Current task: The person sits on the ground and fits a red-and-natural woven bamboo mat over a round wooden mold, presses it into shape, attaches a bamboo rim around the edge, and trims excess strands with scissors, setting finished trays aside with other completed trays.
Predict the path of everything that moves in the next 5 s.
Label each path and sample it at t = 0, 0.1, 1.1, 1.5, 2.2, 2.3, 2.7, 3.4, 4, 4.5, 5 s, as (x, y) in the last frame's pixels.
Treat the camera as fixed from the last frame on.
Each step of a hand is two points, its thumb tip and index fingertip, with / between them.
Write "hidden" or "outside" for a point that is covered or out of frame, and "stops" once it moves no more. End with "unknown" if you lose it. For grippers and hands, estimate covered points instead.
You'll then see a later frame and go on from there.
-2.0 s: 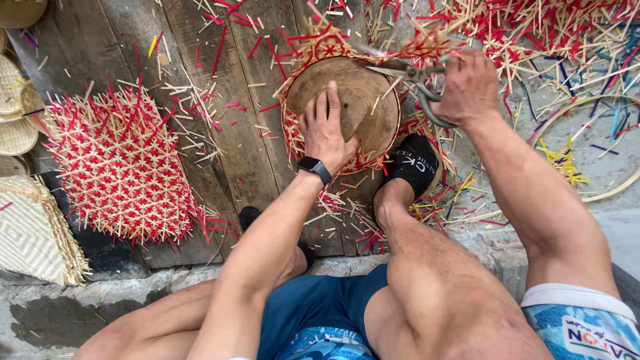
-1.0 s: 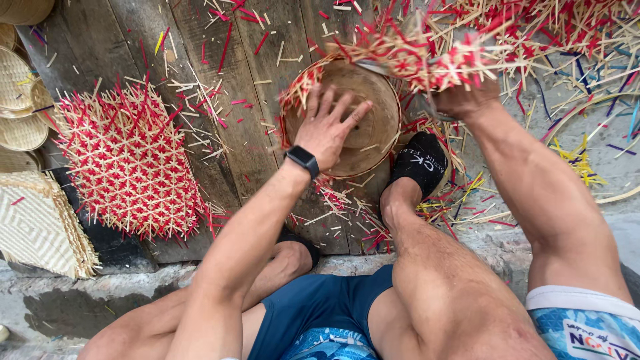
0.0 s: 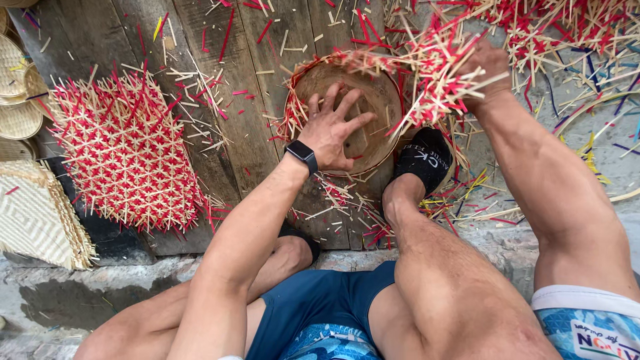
large metal scissors: hidden hidden (371, 56) (367, 56) (480, 38) (492, 36) (498, 92) stops
round wooden mold: (345, 116) (346, 115) (336, 120) (335, 117) (335, 124) (335, 125) (337, 109) (337, 109) (337, 109) (338, 114) (336, 97)
red woven round tray: (344, 116) (345, 115) (336, 120) (335, 117) (335, 126) (334, 127) (337, 112) (337, 112) (337, 112) (338, 117) (335, 99)
clump of woven trimmings: (435, 72) (436, 76) (405, 88) (406, 81) (423, 77) (419, 66) (407, 22) hidden hidden hidden hidden
left hand: (351, 165)/(373, 116) (345, 167)/(370, 124) (345, 150)/(341, 90) (333, 154)/(356, 107) (320, 159)/(362, 129) (323, 155)/(365, 128) (318, 35)/(282, 17) (334, 29)/(323, 34) (317, 53)/(311, 42) (285, 96)/(281, 98) (315, 138)/(318, 135)
right hand: (456, 61)/(462, 68) (456, 56)/(458, 60) (430, 65)/(444, 62) (424, 80)/(447, 70) (461, 40)/(478, 41) (485, 21)/(503, 23) (497, 109)/(529, 91) (385, 99)/(393, 91) (391, 107)/(397, 106) (391, 116)/(394, 117) (385, 117)/(386, 118)

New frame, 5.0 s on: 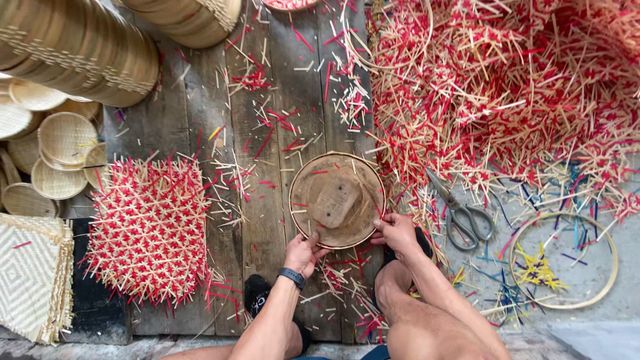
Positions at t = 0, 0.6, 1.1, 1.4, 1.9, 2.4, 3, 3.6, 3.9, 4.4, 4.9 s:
round wooden mold: (337, 200) (356, 188) (405, 201) (411, 206) (341, 181) (329, 171) (329, 171) (329, 171) (329, 171) hidden hidden
red woven round tray: (337, 201) (348, 174) (288, 155) (226, 110) (212, 113) stops
red-and-natural woven mat: (148, 228) (148, 228) (148, 228) (148, 228) (148, 228) (148, 228) (156, 226) (147, 230) (203, 211) (328, 170) (345, 173)
left hand: (316, 232)/(318, 229) (333, 194)/(327, 176) (239, 154)/(256, 150) (221, 138)/(225, 129) (307, 180)/(306, 177) (204, 227)/(172, 217) (202, 233)/(170, 223) (88, 274)/(97, 270) unknown
right hand: (375, 220)/(375, 222) (356, 195)/(371, 175) (433, 216)/(410, 199) (434, 228)/(419, 207) (394, 195)/(379, 187) (388, 213)/(383, 213) (388, 211)/(381, 210) (389, 205)/(382, 205) (389, 202)/(382, 203) (417, 165)/(396, 166) (388, 186)/(393, 177)

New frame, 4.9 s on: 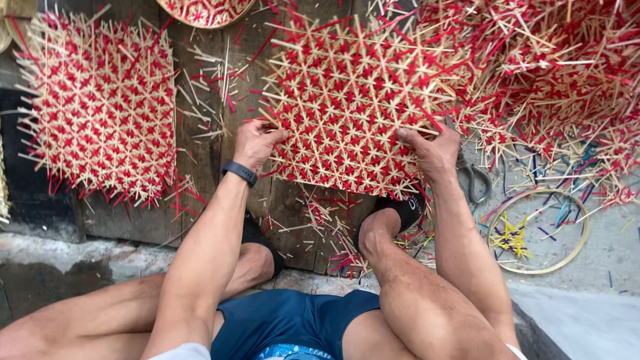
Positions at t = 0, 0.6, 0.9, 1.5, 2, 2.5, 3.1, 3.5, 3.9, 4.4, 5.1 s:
red-and-natural woven mat: (355, 105) (348, 114) (345, 116) (342, 112) (355, 105) stops
thin bamboo rim hoop: (538, 231) (538, 231) (538, 231) (589, 246) (512, 220) (446, 295) (436, 284) (399, 103) (387, 162) (373, 98) (357, 89)
left hand: (285, 133)/(282, 126) (319, 174)/(346, 135) (303, 189)/(332, 141) (320, 170)/(345, 121) (399, 191)/(418, 163) (388, 204)/(383, 217) (361, 124)/(353, 197) (213, 36)/(277, 82) (268, 61)/(262, 111) (231, 33)/(246, 79) (256, 74)/(273, 76)
right hand: (400, 132)/(408, 122) (388, 136)/(416, 119) (477, 213)/(492, 215) (562, 258)/(568, 250) outside (424, 280)/(462, 265) (364, 213)/(376, 218) (625, 123)/(563, 93) (535, 129)/(478, 143) (558, 95)/(500, 135) (450, 98)/(449, 97)

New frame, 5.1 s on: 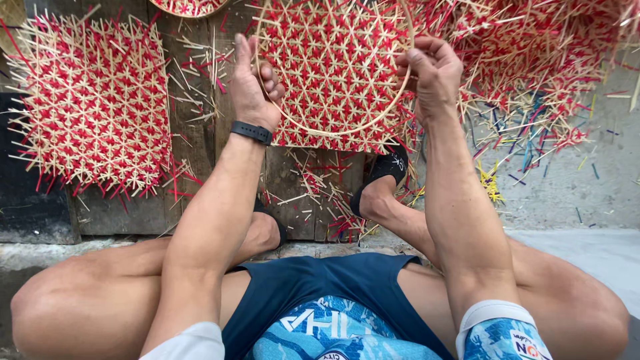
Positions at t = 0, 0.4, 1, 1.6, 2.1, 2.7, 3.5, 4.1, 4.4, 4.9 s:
large metal scissors: (437, 136) (437, 136) (437, 136) (437, 136) (437, 136) (437, 136) (437, 136) (429, 141) (420, 165) (405, 131)
round wooden mold: hidden hidden hidden hidden hidden hidden (331, 75) (320, 99) (326, 95) (337, 109)
red-and-natural woven mat: (332, 72) (332, 72) (332, 72) (332, 72) (335, 68) (329, 90) (332, 69) (321, 94) (326, 90) (338, 103)
thin bamboo rim hoop: (335, 58) (329, 89) (334, 71) (336, 69) (341, 85) (329, 97) (331, 85) (320, 99) (326, 95) (337, 109)
left hand: (247, 46)/(261, 49) (274, 89)/(271, 78) (277, 73)/(273, 69) (283, 71)/(277, 68) (338, 33)/(339, 21) (332, 34)/(321, 52) (329, 112)/(334, 101) (337, 113)/(310, 63) (342, 116)/(321, 65) (353, 122)/(328, 79)
right hand: (413, 49)/(412, 50) (385, 89)/(385, 79) (388, 75)/(389, 64) (390, 69)/(394, 65) (314, 126)/(313, 94) (356, 40)/(362, 62) (466, 118)/(473, 115) (426, 160)/(435, 158) (413, 171)/(428, 165) (401, 138)/(419, 136)

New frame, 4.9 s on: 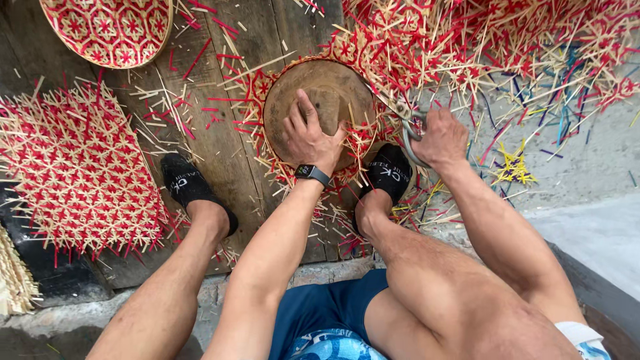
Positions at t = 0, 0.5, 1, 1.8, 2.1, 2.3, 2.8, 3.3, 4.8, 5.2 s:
large metal scissors: (405, 118) (384, 93) hidden hidden (392, 72) (397, 81) (398, 95) (399, 108) (364, 85) (355, 91)
round wooden mold: (320, 115) (323, 116) (318, 120) (318, 121) (317, 121) (316, 127) stops
red-and-natural woven mat: (316, 115) (319, 116) (317, 119) (315, 118) (315, 119) (315, 124) (313, 126) stops
thin bamboo rim hoop: (320, 115) (323, 116) (318, 120) (318, 121) (317, 121) (316, 127) stops
clump of woven trimmings: hidden (382, 83) (377, 84) (372, 86) (381, 98) (385, 90) (398, 103) (386, 83) (365, 83) (357, 87)
left hand: (342, 123)/(300, 87) (338, 131)/(313, 80) (329, 137)/(321, 83) (347, 128)/(326, 95) (342, 144)/(334, 104) (333, 157)/(336, 118) (324, 166)/(338, 132) (345, 142)/(310, 100) (347, 131)/(293, 97) (341, 157)/(320, 99)
right hand: (402, 127)/(424, 119) (404, 107)/(421, 89) (398, 102)/(416, 90) (389, 90)/(406, 82) (394, 83)/(410, 72) (396, 99)/(413, 91) (407, 95)/(414, 92) (409, 92)/(414, 84) (398, 82)/(406, 81) (386, 84)/(404, 73)

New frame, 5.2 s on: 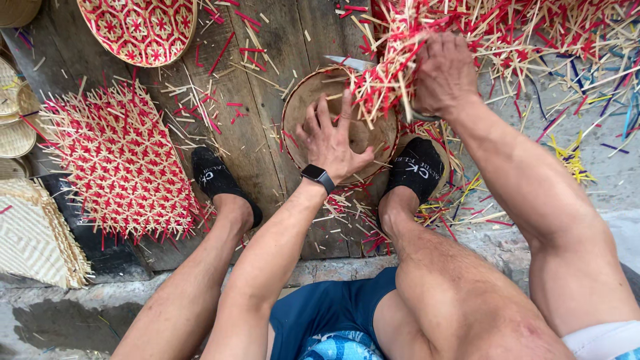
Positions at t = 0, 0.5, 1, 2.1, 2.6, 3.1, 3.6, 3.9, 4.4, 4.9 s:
large metal scissors: (385, 80) (379, 79) (386, 58) hidden (529, 242) (503, 164) (548, 208) stops
round wooden mold: (340, 124) (334, 131) (337, 132) (337, 149) (337, 149) (337, 149) (337, 149) (345, 138) (341, 130) (341, 124)
red-and-natural woven mat: (340, 124) (334, 132) (337, 134) (338, 151) (338, 151) (338, 151) (338, 151) (346, 140) (342, 132) (341, 127)
thin bamboo rim hoop: (340, 124) (334, 131) (337, 132) (337, 149) (337, 149) (337, 149) (337, 149) (345, 138) (341, 130) (341, 124)
clump of woven trimmings: (388, 75) (400, 85) (411, 80) hidden hidden hidden hidden hidden hidden hidden
left hand: (368, 151)/(346, 90) (350, 177)/(371, 125) (341, 185)/(364, 147) (337, 193)/(357, 159) (331, 194)/(352, 163) (335, 193)/(353, 154) (324, 79)/(317, 76) (343, 79)/(335, 74) (283, 126)/(280, 126) (288, 124)/(287, 122)
right hand: (421, 71)/(442, 58) (430, 84)/(443, 67) (425, 75)/(444, 73) unknown

